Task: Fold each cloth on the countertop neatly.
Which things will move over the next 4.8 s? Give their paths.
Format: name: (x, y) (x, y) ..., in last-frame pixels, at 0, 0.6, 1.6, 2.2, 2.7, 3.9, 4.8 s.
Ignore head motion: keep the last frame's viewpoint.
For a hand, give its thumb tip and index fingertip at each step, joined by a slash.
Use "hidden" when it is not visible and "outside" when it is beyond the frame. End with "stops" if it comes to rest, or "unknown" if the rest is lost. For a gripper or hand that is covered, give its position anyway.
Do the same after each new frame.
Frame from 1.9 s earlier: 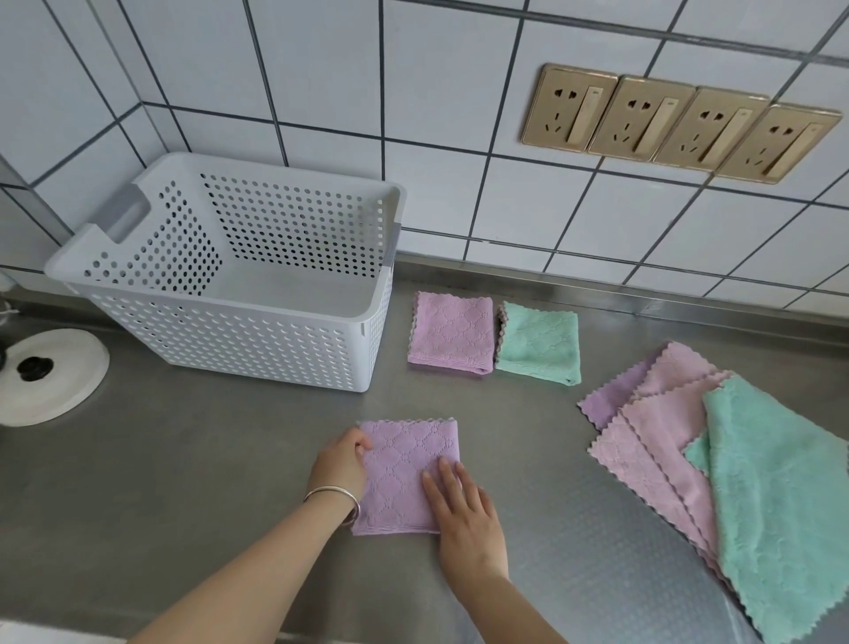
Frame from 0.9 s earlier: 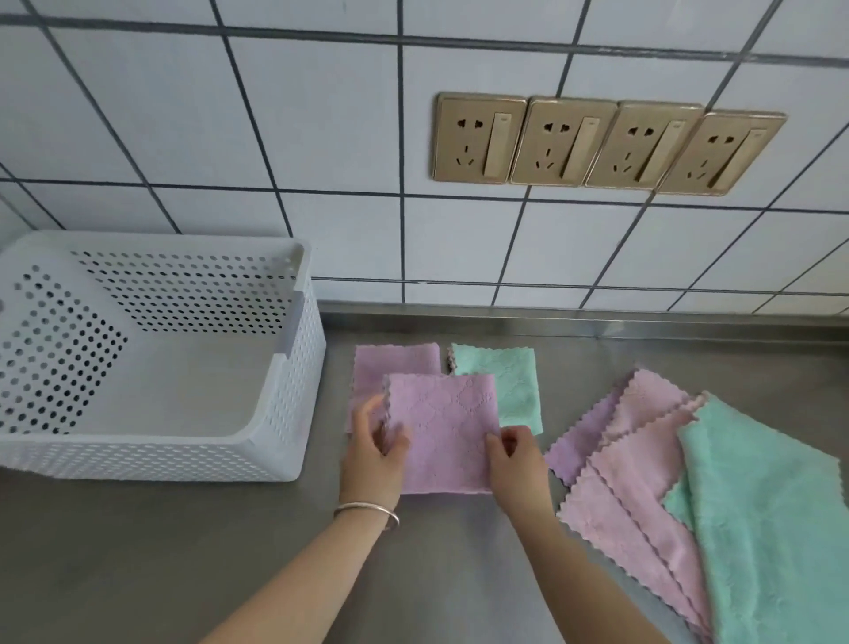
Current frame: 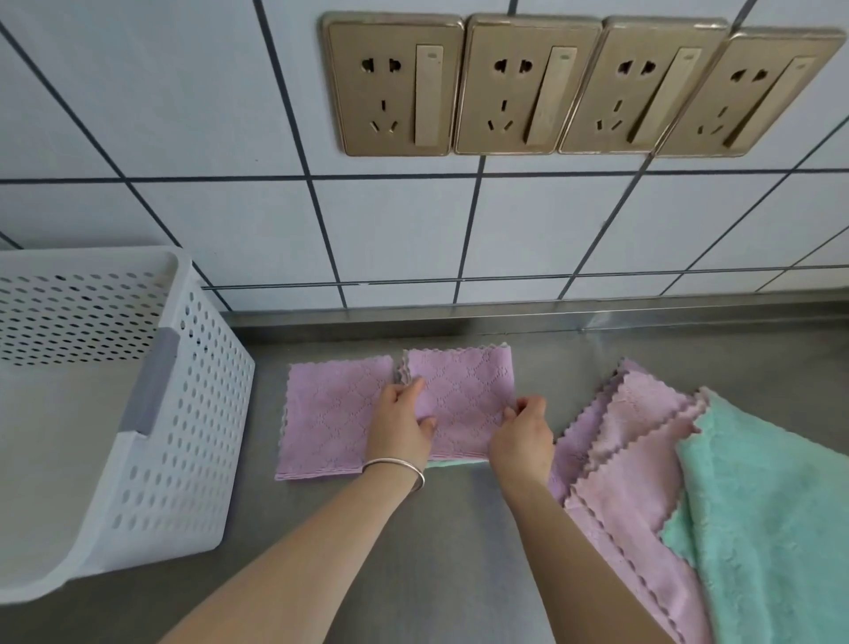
pink and green cloth: (769, 524) (769, 524) (778, 525) (696, 531) (413, 500) (425, 633) (419, 610)
left hand: (432, 412)/(423, 372) (434, 433)/(424, 383) (704, 552)/(699, 555) (773, 491)/(768, 476) (94, 476)/(131, 446) (255, 630)/outside (266, 579)/(259, 580)
right hand: (516, 411)/(518, 410) (540, 426)/(555, 401) (806, 619)/(784, 575) outside (686, 552)/(703, 632) (552, 612)/(537, 612) (518, 544)/(539, 572)

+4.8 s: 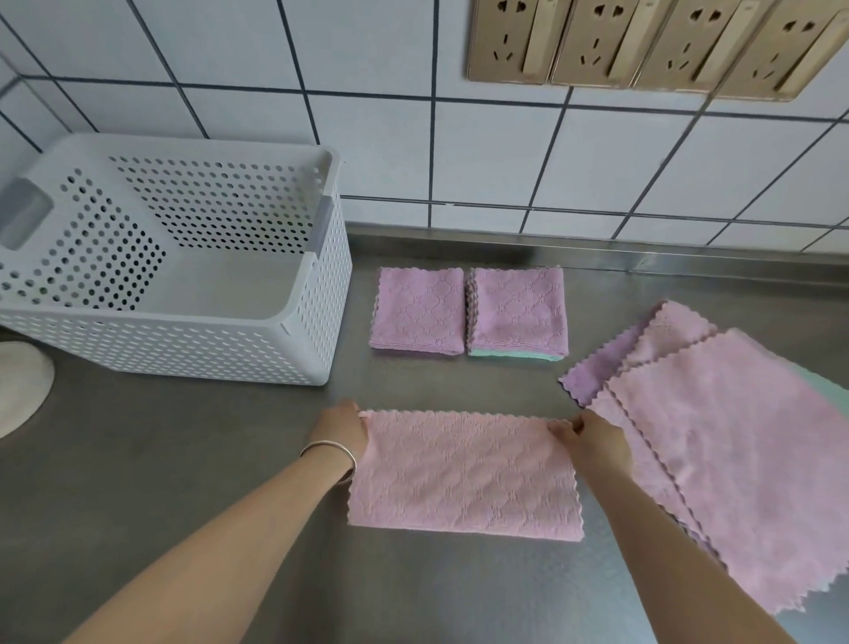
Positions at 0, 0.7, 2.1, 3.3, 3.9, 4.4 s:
pink and green cloth: (464, 474) (461, 472) (409, 469) (428, 302) (422, 307) (422, 308)
left hand: (359, 414)/(351, 417) (430, 501)/(412, 453) (366, 437)/(361, 427) (393, 309)/(393, 271) (398, 318)/(390, 291) (612, 429)/(639, 405)
right hand: (556, 419)/(571, 438) (551, 515)/(564, 511) (439, 579)/(429, 494) (467, 293)/(470, 302) (465, 296)/(480, 298) (654, 510)/(672, 490)

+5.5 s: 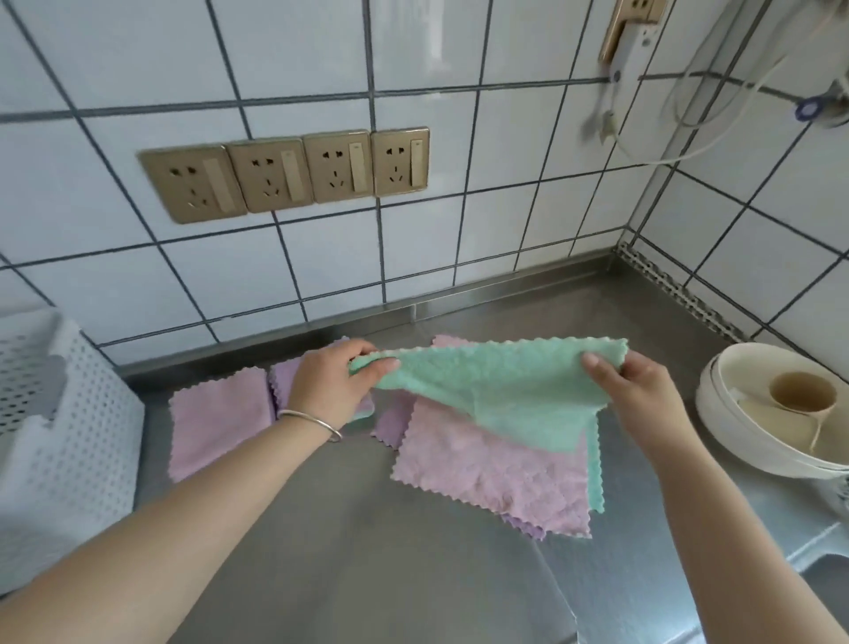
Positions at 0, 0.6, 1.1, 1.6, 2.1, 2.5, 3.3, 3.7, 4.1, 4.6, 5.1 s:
pink and green cloth: (504, 385) (262, 424) (307, 614) (307, 598) (307, 586) (311, 579) (249, 595) (222, 599) (216, 612) (218, 616) (209, 624)
left hand: (394, 358)/(381, 362) outside/(11, 439) outside (140, 627)/outside (151, 583)/(146, 592) (186, 602)/(173, 573) (290, 529)/(265, 576) (172, 582)/(189, 591) (151, 623)/(155, 590) (154, 629)/(150, 604) (147, 614)/(126, 618)
right hand: (578, 353)/(576, 369) (336, 347)/(330, 371) (398, 602)/(384, 622) (371, 528)/(367, 548) (368, 499)/(374, 519) (381, 507)/(401, 506) (274, 622)/(263, 603) outside/(201, 601) outside/(204, 594) outside/(209, 632) outside/(217, 633)

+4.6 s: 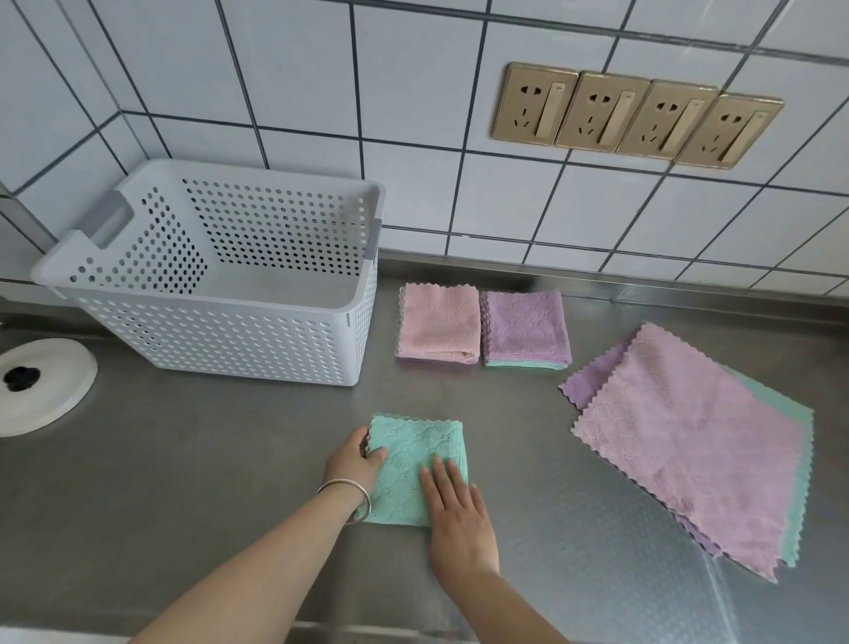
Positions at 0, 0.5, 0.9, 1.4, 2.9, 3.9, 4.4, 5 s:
pink and green cloth: (414, 469) (413, 470) (423, 472) (530, 312) (530, 320) stops
pink and green cloth: (692, 441) (692, 441) (692, 441) (692, 441) (717, 426) (667, 368) (507, 375) (471, 507)
left hand: (384, 452)/(378, 433) (381, 439)/(362, 435) (384, 444)/(375, 454) (519, 308)/(509, 285) (608, 449)/(605, 456) (569, 241)/(572, 253) (377, 343)/(395, 353) (374, 463)/(371, 488)
right hand: (432, 576)/(421, 475) (415, 512)/(428, 479) (452, 456)/(456, 470) (558, 302)/(559, 315) (663, 479)/(656, 483) outside/(773, 323) (640, 390)/(591, 380) (554, 503)/(557, 518)

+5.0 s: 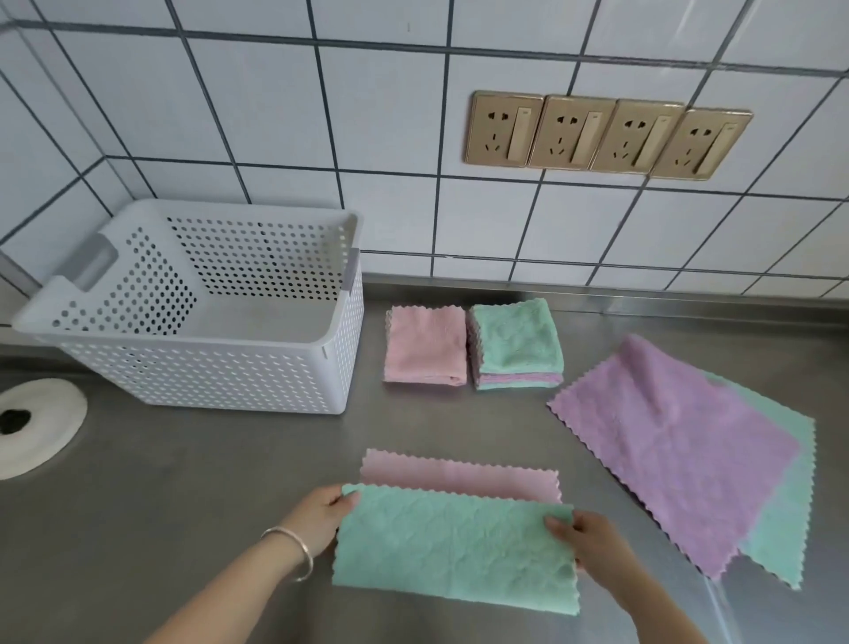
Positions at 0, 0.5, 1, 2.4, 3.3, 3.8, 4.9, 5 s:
pink and green cloth: (458, 538) (460, 517) (460, 514) (405, 501) (406, 507) (421, 402) (425, 337) (427, 333)
left hand: (359, 494)/(357, 520) (366, 454)/(356, 476) (397, 485)/(381, 455) (384, 472)/(385, 464) (378, 486)/(350, 481) (392, 386)/(372, 369) (414, 338)/(394, 313) (423, 339)/(407, 311)
right hand: (546, 529)/(549, 546) (544, 485)/(554, 503) (532, 514)/(550, 488) (433, 622)/(425, 509) (445, 520)/(459, 498) (458, 391)/(460, 399) (452, 343)/(469, 334) (466, 361)/(479, 341)

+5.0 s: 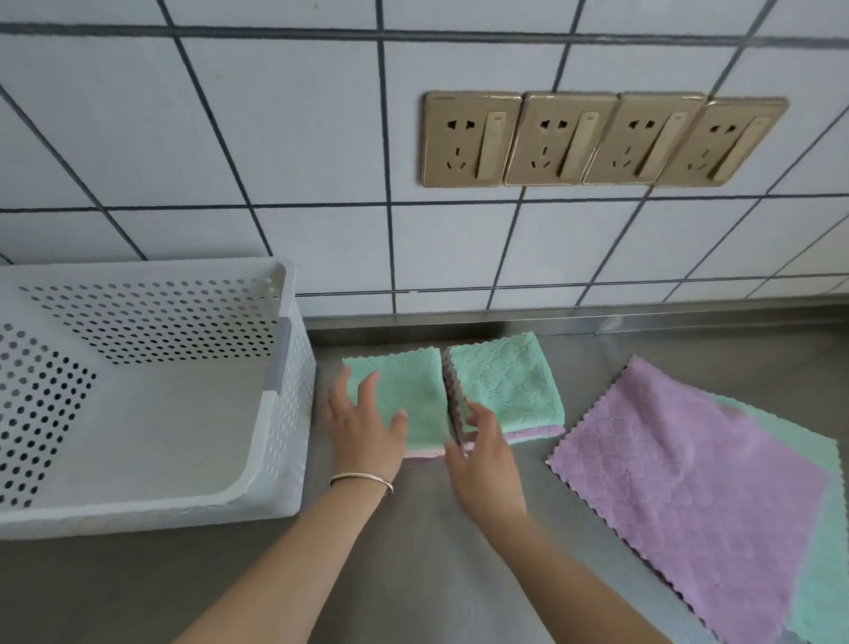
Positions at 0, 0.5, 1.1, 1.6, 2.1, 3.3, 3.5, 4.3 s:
purple and grey cloth: (692, 491) (687, 491) (712, 450) (745, 473) (482, 488) (456, 611) (452, 604) (455, 596)
left hand: (397, 412)/(374, 375) (590, 566)/(603, 528) (659, 436)/(662, 439) (694, 446)/(721, 455) (331, 441)/(350, 423) (346, 570)/(347, 603) (347, 547)/(342, 548) outside/(481, 587)
right hand: (452, 440)/(466, 407) (649, 583)/(650, 575) (770, 528)/(798, 539) outside (724, 441)/(674, 479) (569, 579)/(561, 592) (561, 557)/(559, 565) outside

